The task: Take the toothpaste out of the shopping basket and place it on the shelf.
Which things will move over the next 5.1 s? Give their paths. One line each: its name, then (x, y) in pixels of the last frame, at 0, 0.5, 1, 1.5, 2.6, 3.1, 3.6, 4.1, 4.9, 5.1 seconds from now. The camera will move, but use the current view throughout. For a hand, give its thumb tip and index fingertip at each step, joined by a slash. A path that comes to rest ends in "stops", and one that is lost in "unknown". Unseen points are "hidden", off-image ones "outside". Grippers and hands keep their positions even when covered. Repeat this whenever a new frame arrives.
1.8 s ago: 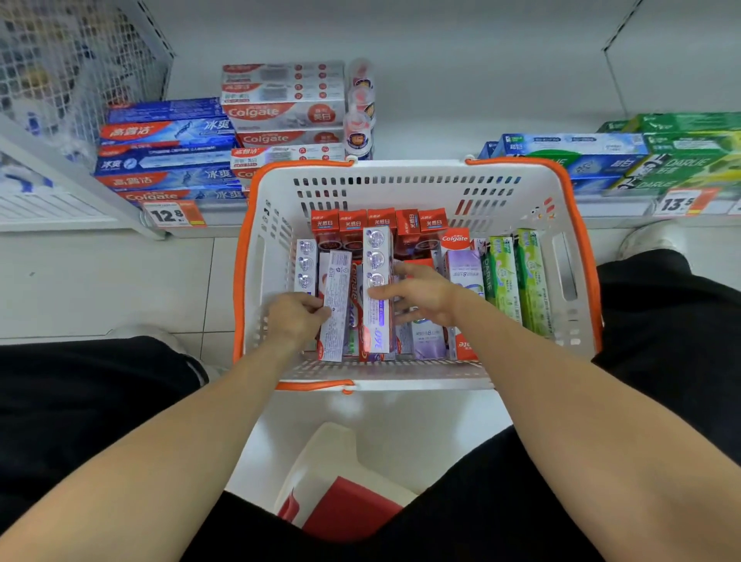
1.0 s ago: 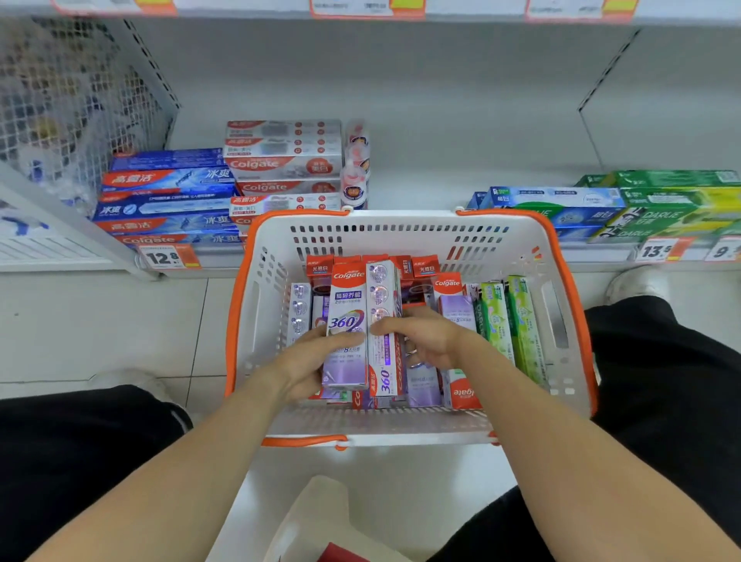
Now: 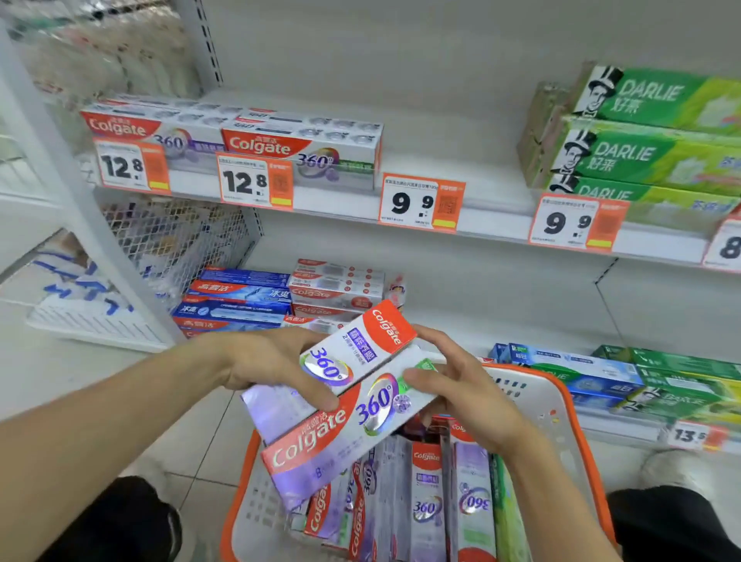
Colgate 360 toothpaste box with green label: (351, 424) (396, 190) (324, 78) (322, 115) (302, 114) stops
purple Colgate 360 toothpaste box: (330, 369) (234, 203) (219, 177) (231, 188) (218, 153) (181, 149) (162, 119) (219, 154) (191, 64) (192, 90)
left hand: (330, 411)/(349, 381) (245, 224)/(250, 206) (226, 181)/(211, 169) (232, 192)/(218, 179) (206, 133)/(212, 129) (187, 105)/(190, 126) (125, 72)/(138, 84) (216, 189)/(212, 119) (242, 143)/(214, 88) (249, 164)/(224, 111)
right hand: (403, 375)/(402, 332) (459, 208)/(498, 187) (358, 69)/(371, 33) (353, 117)/(349, 110) (235, 167)/(236, 159) (188, 194)/(189, 146) (195, 133)/(197, 129) (184, 138)/(164, 86) (195, 22)/(202, 9) (206, 66)/(210, 49)

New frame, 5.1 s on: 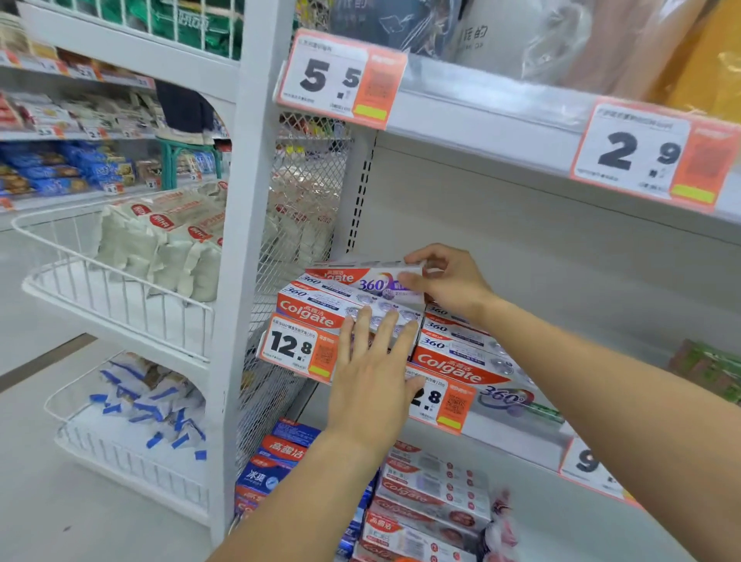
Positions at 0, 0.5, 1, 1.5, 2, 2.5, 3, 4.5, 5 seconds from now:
left hand: (424, 376)/(411, 320) (424, 374)/(408, 321) (425, 372)/(411, 318) (442, 372)/(429, 337) outside outside outside outside outside
right hand: (399, 275)/(404, 262) (403, 297)/(390, 292) (405, 307)/(396, 296) (457, 308)/(449, 299) outside outside outside outside outside

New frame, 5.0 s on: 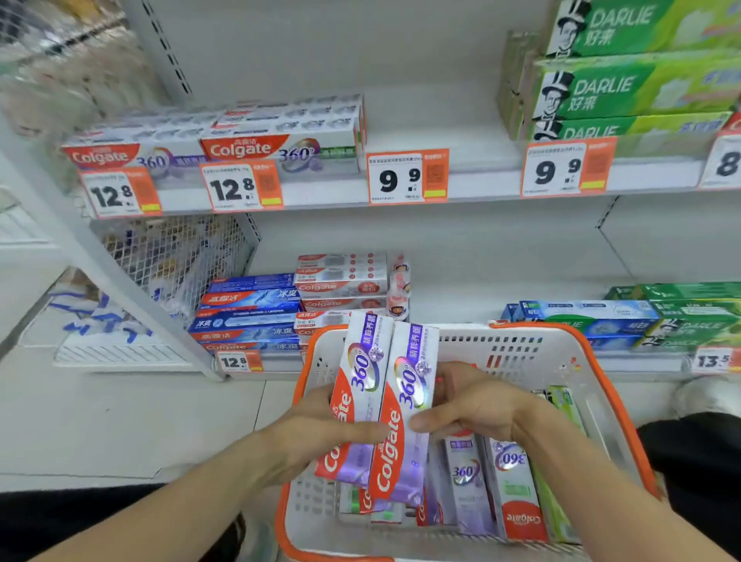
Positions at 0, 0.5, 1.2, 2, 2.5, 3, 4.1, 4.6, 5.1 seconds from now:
purple Colgate 360 toothpaste box: (404, 414) (358, 362) (183, 43) (172, 96) (183, 100) (168, 100) stops
purple Colgate 360 toothpaste box: (355, 396) (298, 297) (122, 184) (110, 181) (114, 180) (82, 146) (164, 71) stops
left hand: (388, 440)/(386, 405) (319, 345)/(327, 313) (177, 214)/(148, 194) (160, 210)/(137, 190) (159, 210)/(139, 186) (141, 209)/(120, 171) (189, 175)/(175, 135) stops
right hand: (417, 435)/(400, 405) (411, 338)/(394, 274) (212, 40)/outside (195, 80)/(196, 64) (219, 103)/(218, 96) (110, 112)/(102, 96) (212, 105)/(213, 78) (215, 100)/(213, 78) (207, 102)/(204, 74)

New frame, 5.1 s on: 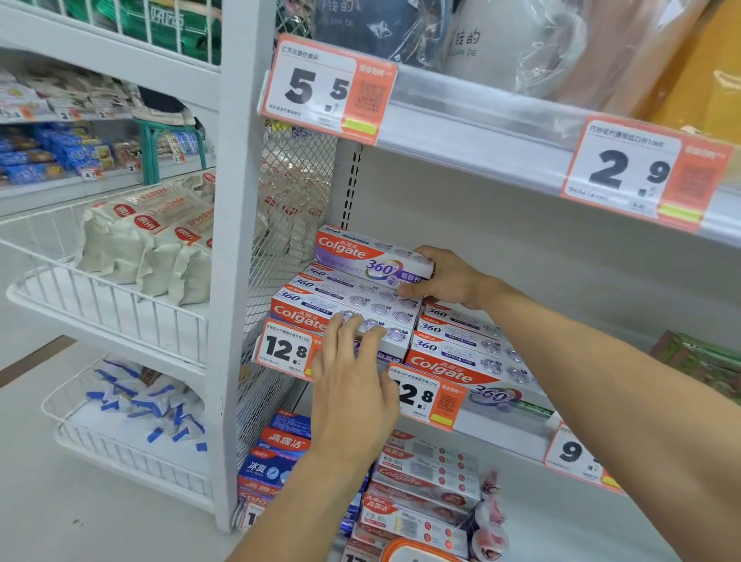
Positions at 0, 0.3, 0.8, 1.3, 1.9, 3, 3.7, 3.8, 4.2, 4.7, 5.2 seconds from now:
purple Colgate 360 toothpaste box: hidden hidden outside outside outside outside outside outside outside outside (477, 290)
purple Colgate 360 toothpaste box: hidden hidden outside outside outside outside outside outside outside outside (355, 459)
left hand: (383, 371)/(383, 331) (387, 365)/(384, 331) outside outside outside outside outside outside outside outside (368, 469)/(341, 444)
right hand: (399, 295)/(401, 268) (408, 279)/(439, 229) outside outside outside outside outside outside outside outside/(581, 473) (525, 290)/(558, 276)

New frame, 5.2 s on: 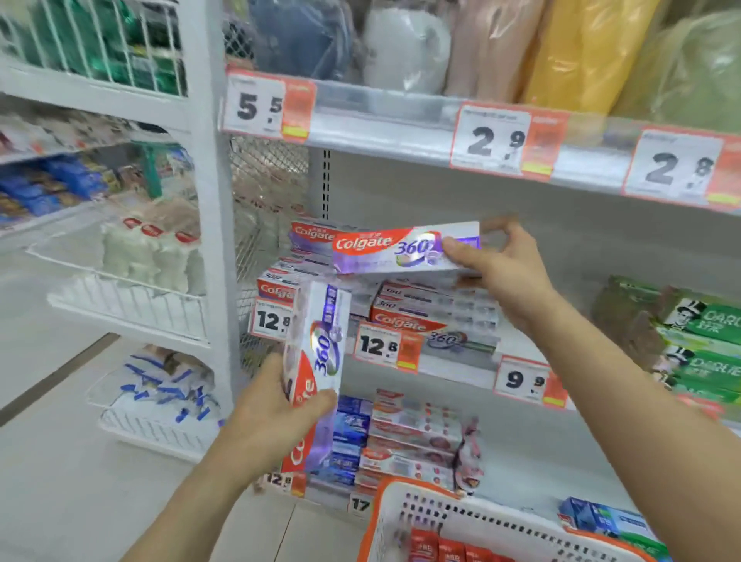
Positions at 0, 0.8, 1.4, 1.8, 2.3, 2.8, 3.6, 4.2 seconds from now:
purple Colgate 360 toothpaste box: (406, 248) (332, 239) stops
purple Colgate 360 toothpaste box: (314, 377) (326, 335) (339, 240) (326, 258) stops
left hand: (332, 391)/(310, 375) (325, 373)/(306, 343) (296, 295)/(259, 258) (336, 311)/(328, 280) (332, 315)/(326, 274) (426, 402)/(421, 399) outside outside
right hand: (442, 243)/(471, 230) (370, 229)/(370, 231) (368, 240)/(376, 225) (345, 265)/(350, 245) (350, 272)/(347, 236) (488, 412)/(488, 413) outside outside

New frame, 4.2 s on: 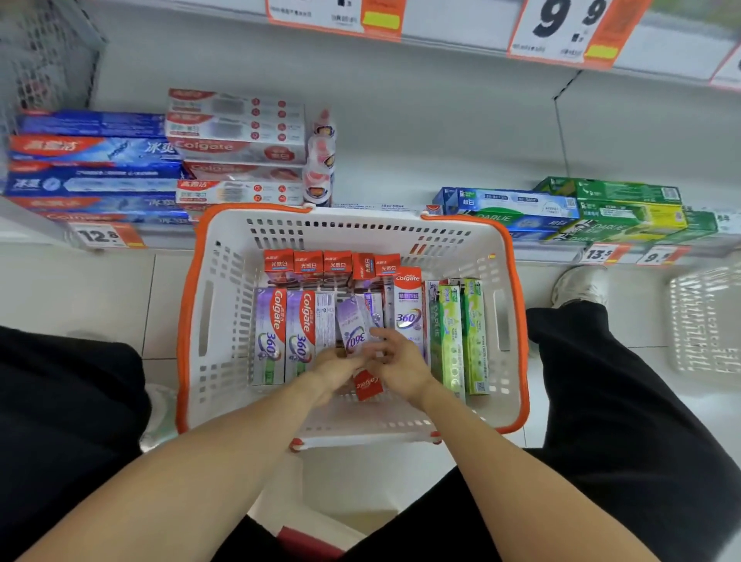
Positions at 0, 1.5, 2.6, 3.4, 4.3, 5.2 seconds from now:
Colgate 360 toothpaste box with green label: (361, 345) (387, 344) (221, 210) outside outside outside
purple Colgate 360 toothpaste box: hidden (338, 342) (148, 176) (34, 28) outside outside
left hand: (374, 352)/(369, 355) (343, 354)/(329, 355) (206, 214)/(229, 167) outside outside outside
right hand: (375, 368)/(374, 338) (386, 364)/(402, 337) (251, 254)/(252, 163) outside outside outside

